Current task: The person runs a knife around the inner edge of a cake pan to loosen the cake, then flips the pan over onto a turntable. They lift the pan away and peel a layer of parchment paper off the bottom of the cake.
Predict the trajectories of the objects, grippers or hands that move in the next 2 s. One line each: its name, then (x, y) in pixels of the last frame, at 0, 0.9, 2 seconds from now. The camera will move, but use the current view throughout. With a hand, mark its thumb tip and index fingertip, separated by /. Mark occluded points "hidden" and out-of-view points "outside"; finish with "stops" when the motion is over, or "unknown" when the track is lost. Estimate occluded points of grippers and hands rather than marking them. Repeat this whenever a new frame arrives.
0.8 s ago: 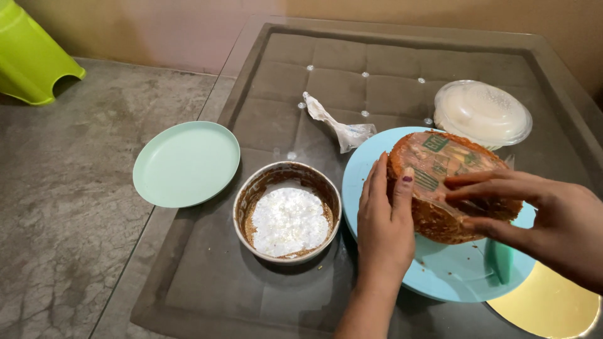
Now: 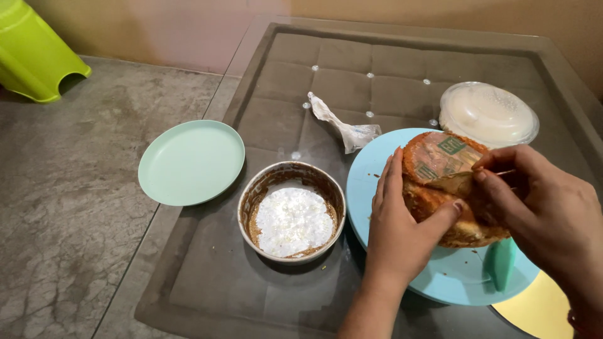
round golden-brown cake: (457, 190) (468, 200) (462, 197)
green-printed parchment paper: (449, 166) (480, 175) (549, 165)
left hand: (456, 207)/(393, 150) (442, 221)/(425, 145) (428, 214)/(408, 152)
right hand: (481, 176)/(488, 165) (537, 173)/(501, 156) outside

